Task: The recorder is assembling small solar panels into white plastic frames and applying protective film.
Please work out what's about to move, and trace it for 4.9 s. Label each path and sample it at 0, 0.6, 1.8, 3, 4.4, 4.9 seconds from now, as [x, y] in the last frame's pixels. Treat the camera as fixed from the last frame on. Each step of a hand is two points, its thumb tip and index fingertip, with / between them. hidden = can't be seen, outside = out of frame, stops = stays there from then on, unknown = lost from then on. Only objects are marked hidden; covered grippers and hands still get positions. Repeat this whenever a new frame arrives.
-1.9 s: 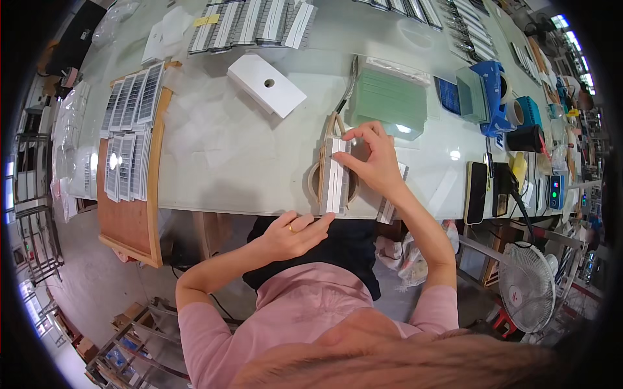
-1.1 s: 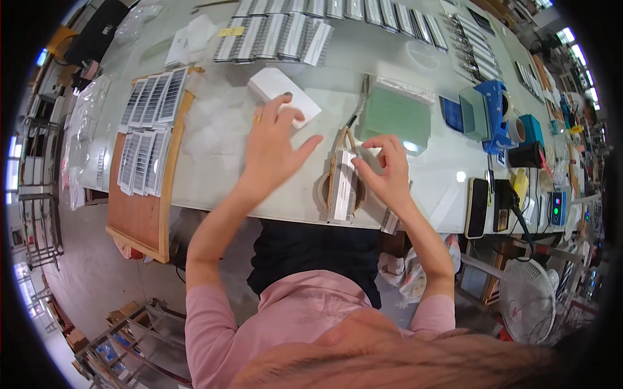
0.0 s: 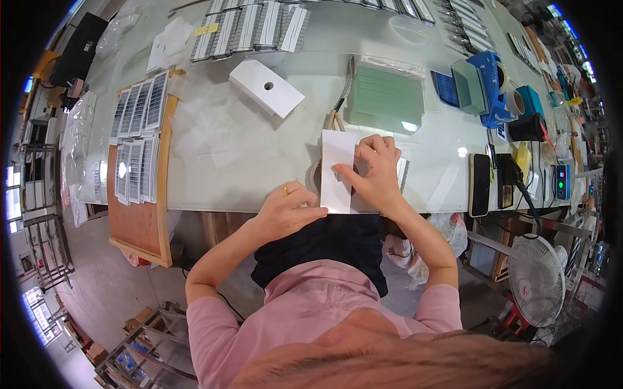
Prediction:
small solar cell panel: hidden hidden [323, 189] [117, 171] [112, 181] [112, 181]
clear glass plate: hidden hidden hidden hidden [369, 144] [355, 150]
left hand: [317, 215]/[322, 212] [324, 210]/[326, 204] [315, 187]/[306, 170] [117, 173]/[119, 165] [264, 186]/[265, 167] [196, 151]/[216, 140]
right hand: [338, 170]/[355, 162] [345, 188]/[360, 157] [348, 175]/[364, 149] [396, 117]/[395, 106] [355, 158]/[358, 127] [344, 159]/[349, 127]

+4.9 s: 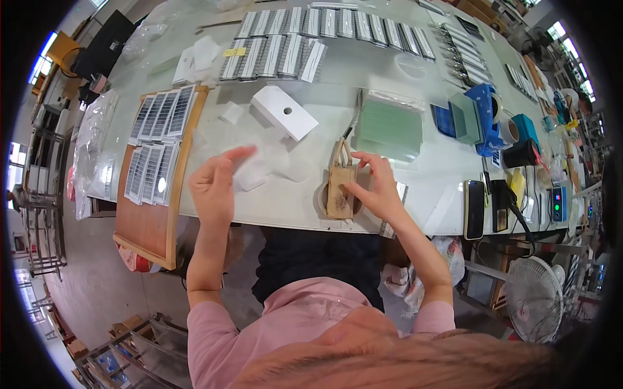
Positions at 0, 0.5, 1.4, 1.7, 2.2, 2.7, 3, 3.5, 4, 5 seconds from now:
small solar cell panel: [396, 206] [396, 206] [396, 206] [396, 206] [396, 206] [390, 212] [395, 214] [343, 181] [339, 184] [339, 184]
clear glass plate: [360, 177] [353, 201] [344, 194] [344, 194] [342, 192] [341, 195] [341, 195] hidden hidden hidden
translucent film sheet: [245, 167] [336, 220] [344, 192] [344, 192] [342, 190] [342, 192] [342, 192] hidden hidden hidden
left hand: [223, 158]/[242, 152] [341, 220]/[345, 226] [326, 232]/[328, 227] [326, 234]/[330, 228] [324, 232]/[337, 222] [379, 267]/[394, 249] [385, 259]/[399, 244] [333, 261]/[337, 248] [329, 254]/[331, 242] [328, 251]/[327, 241]
right hand: [350, 184]/[356, 154] [346, 216]/[351, 209] [354, 173]/[362, 170] [354, 171]/[361, 162] [393, 215]/[406, 183] [392, 219]/[406, 194] [418, 208]/[421, 192] [352, 185]/[354, 158] [351, 185]/[354, 163] [347, 184]/[353, 163]

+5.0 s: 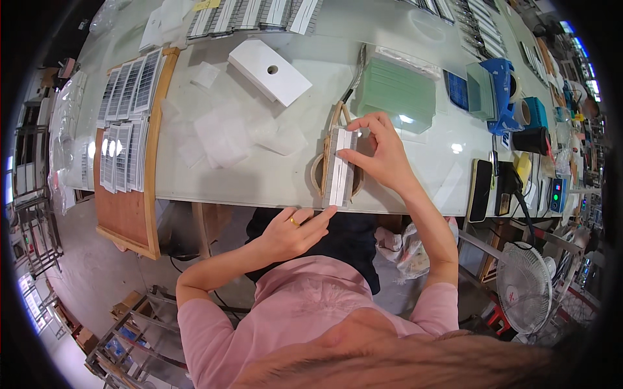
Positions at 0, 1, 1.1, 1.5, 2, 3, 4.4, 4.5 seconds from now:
small solar cell panel: [339, 167] [340, 167] [338, 170] [341, 173] hidden hidden [329, 184] [329, 180]
white backing sheet with hole: [271, 70] [271, 70] [271, 70] [271, 69] [347, 163] [341, 167] hidden hidden
left hand: [321, 229]/[321, 219] [315, 207]/[317, 200] [306, 150]/[300, 135] [287, 98]/[277, 86] [317, 211]/[328, 206] [320, 209]/[325, 202] [319, 178]/[309, 156] [320, 176]/[311, 155]
right hand: [344, 155]/[352, 130] [342, 152]/[351, 134] [343, 153]/[351, 138] [342, 152]/[350, 142] [357, 153]/[358, 157] [350, 164]/[365, 157] [351, 170]/[370, 149] [352, 169]/[370, 148]

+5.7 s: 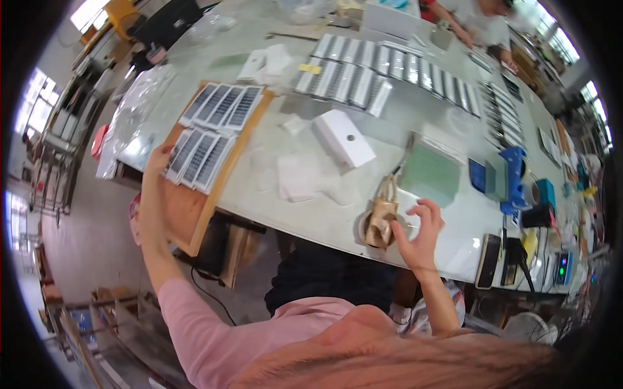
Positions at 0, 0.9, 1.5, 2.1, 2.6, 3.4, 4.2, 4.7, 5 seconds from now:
stack of solar cell strips: [380, 98] [384, 101] [382, 107] [383, 113] [386, 119] [428, 245] stops
left hand: [173, 150]/[176, 144] [389, 126]/[392, 128] [381, 127]/[384, 134] [374, 118]/[376, 119] [375, 127]/[377, 125] [413, 264]/[415, 237] [419, 239]/[415, 225] [404, 278]/[419, 253] [406, 272]/[413, 262]
right hand: [397, 225]/[413, 213] [398, 89]/[399, 85] [388, 84]/[392, 84] [391, 86]/[395, 87] [412, 116]/[412, 129] [434, 239]/[432, 237] [426, 246]/[435, 242] [441, 231]/[444, 220] [439, 232]/[440, 222]

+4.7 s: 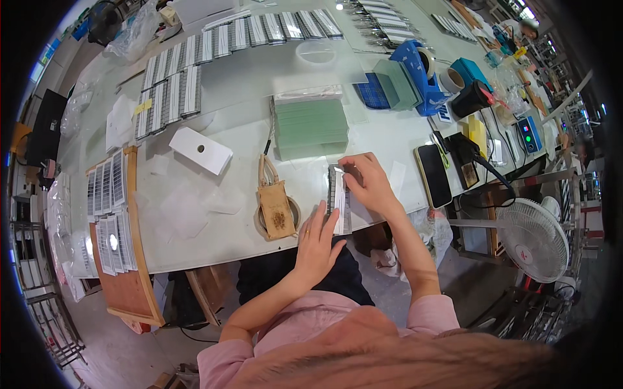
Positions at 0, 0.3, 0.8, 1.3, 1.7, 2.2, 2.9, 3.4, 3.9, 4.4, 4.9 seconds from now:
stack of solar cell strips: [339, 198] [339, 199] [338, 199] [340, 197] [340, 199] [339, 199] [339, 199] [340, 199] [339, 199] [339, 198] [329, 207]
left hand: [340, 242]/[337, 212] [339, 234]/[338, 223] [279, 249]/[277, 237] [346, 258]/[351, 232] [341, 255]/[347, 232] [339, 254]/[346, 233] unknown
right hand: [349, 176]/[345, 162] [348, 177]/[342, 167] [359, 150]/[356, 142] [358, 177]/[353, 166] [354, 178]/[348, 168] [355, 176]/[349, 169] [356, 175]/[352, 169] [356, 175]/[353, 169] [357, 175]/[352, 168] [360, 175]/[356, 169] [324, 153]/[322, 141]

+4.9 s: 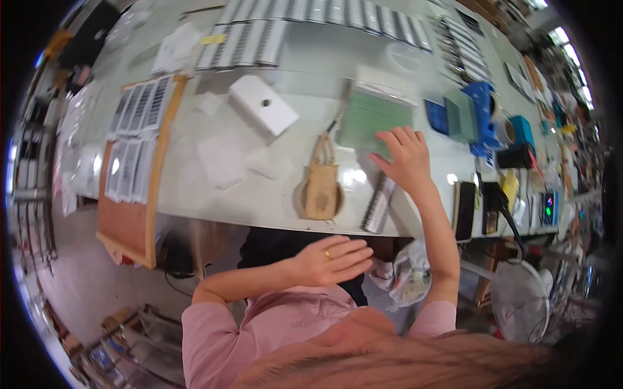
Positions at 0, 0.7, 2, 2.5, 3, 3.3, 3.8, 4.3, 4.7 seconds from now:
clear glass plate: hidden [347, 175] [323, 193] [321, 191] [321, 190] [319, 192] [316, 192] hidden hidden
translucent film sheet: hidden [254, 164] [323, 190] [321, 189] [321, 188] [320, 189] [316, 190] hidden hidden
solar cell strip: hidden hidden hidden [383, 199] [381, 198] [392, 201] [329, 187] [323, 190] [323, 191]
left hand: [345, 263]/[362, 253] [261, 168]/[264, 156] [307, 229]/[306, 225] [307, 231]/[315, 223] [313, 242]/[320, 234] [311, 246]/[317, 239] stops
right hand: [380, 152]/[383, 140] [336, 185]/[342, 149] [335, 170]/[345, 164] [390, 195]/[401, 169] [384, 195]/[397, 168] [403, 194]/[411, 172] [339, 173]/[338, 145] [331, 175]/[335, 157] [329, 177]/[335, 159]

